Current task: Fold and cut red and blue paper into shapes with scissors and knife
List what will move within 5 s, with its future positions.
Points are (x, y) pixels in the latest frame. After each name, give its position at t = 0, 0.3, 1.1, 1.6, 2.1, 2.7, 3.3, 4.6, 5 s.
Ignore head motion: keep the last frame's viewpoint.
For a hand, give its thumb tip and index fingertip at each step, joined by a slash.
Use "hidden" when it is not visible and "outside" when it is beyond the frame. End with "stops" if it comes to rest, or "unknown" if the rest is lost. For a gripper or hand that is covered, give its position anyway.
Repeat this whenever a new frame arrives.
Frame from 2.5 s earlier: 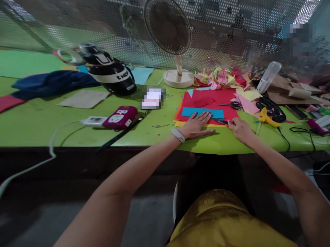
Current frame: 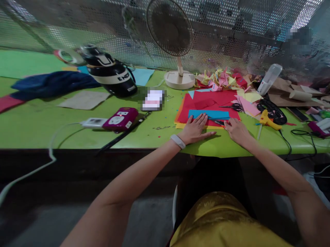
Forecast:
black and orange utility knife: (221, 123) (222, 124) (220, 125) (219, 124) (216, 124) (214, 123) (210, 123) (203, 124) (201, 123)
right hand: (226, 127)/(224, 122) (227, 127)/(225, 122) (226, 128)/(224, 123) (226, 127)/(223, 123) (221, 127)/(220, 123) (221, 126)/(219, 122) (218, 127)/(216, 122) (211, 127)/(209, 123) (209, 126)/(208, 123)

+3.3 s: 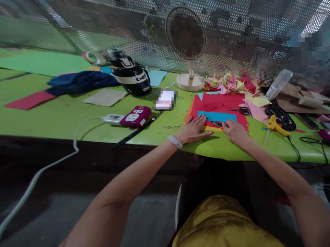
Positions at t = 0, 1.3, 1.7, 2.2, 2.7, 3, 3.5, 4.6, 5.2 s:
black and orange utility knife: (219, 125) (213, 125) (211, 124) (211, 124) (210, 128) (220, 127) (237, 112) (241, 119) (241, 119)
narrow blue paper strip: hidden hidden hidden hidden hidden hidden (213, 118) (220, 119) (220, 118)
right hand: (226, 129)/(224, 125) (219, 129)/(217, 125) (217, 128)/(215, 125) (216, 128)/(215, 125) (215, 131)/(213, 128) (225, 131)/(223, 127) (240, 116)/(239, 113) (246, 113)/(243, 109) (245, 115)/(247, 113)

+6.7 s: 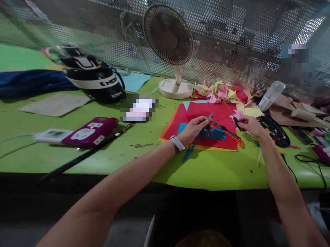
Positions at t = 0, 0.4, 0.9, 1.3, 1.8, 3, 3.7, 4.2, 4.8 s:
black-handled scissors: (234, 119) (227, 127) (224, 127) (215, 127) (215, 124) (220, 125) (224, 123) (221, 123) (224, 121)
narrow blue paper strip: (199, 136) (197, 137) (197, 136) (208, 132) (208, 130) (212, 124) (205, 122) (207, 120) (205, 118)
left hand: (212, 120)/(210, 124) (211, 118)/(211, 122) (210, 117)/(210, 119) (203, 113)/(204, 113) (200, 113)/(202, 112) (212, 127)/(212, 124) (213, 123)/(212, 125) (213, 126)/(214, 121) (213, 126)/(214, 114)
right hand: (235, 124)/(238, 124) (223, 131)/(229, 133) (222, 134)/(227, 134) (211, 137)/(218, 128) (214, 134)/(224, 117) (218, 132)/(220, 117) (221, 128)/(222, 119) (218, 132)/(221, 116) (219, 130)/(224, 116)

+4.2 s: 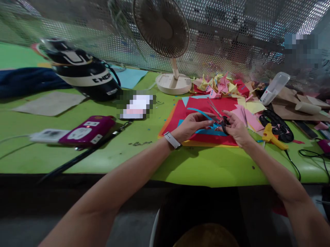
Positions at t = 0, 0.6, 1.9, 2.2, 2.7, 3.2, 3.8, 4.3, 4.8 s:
black-handled scissors: (221, 119) (225, 117) (224, 120) (224, 119) (222, 127) (220, 125) (226, 118) (225, 118) (221, 120)
narrow blue paper strip: (206, 116) (205, 114) (205, 116) (201, 114) (195, 106) (201, 111) (203, 112) (199, 112) (201, 118)
left hand: (213, 122)/(215, 117) (213, 122)/(214, 110) (214, 126)/(215, 119) (213, 119)/(211, 121) (207, 110)/(203, 114) (207, 109)/(201, 112) (211, 113)/(205, 115) (209, 119)/(210, 117) (209, 124)/(210, 124)
right hand: (218, 129)/(222, 111) (220, 126)/(224, 111) (221, 124)/(223, 118) (220, 122)/(221, 119) (222, 130)/(218, 130) (221, 137)/(216, 129) (221, 126)/(224, 117) (223, 120)/(222, 119) (216, 130)/(217, 121)

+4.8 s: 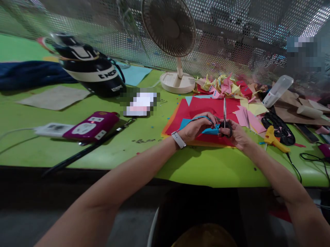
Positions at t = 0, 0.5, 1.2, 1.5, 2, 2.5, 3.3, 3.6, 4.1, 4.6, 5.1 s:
black-handled scissors: (225, 121) (230, 119) (221, 123) (219, 123) stops
narrow blue paper strip: (205, 118) (213, 119) (207, 107) (205, 106) (206, 106) (206, 107) (204, 107) (205, 107) (206, 108) (206, 109) (207, 110)
left hand: (212, 124)/(213, 124) (220, 125)/(218, 124) (210, 107)/(204, 108) (208, 106)/(202, 108) (207, 106)/(202, 109) (208, 107)/(203, 109) (205, 104)/(201, 107) (207, 105)/(201, 108) stops
right hand: (220, 131)/(220, 122) (222, 126)/(227, 119) (219, 134)/(221, 126) (216, 136)/(219, 129) stops

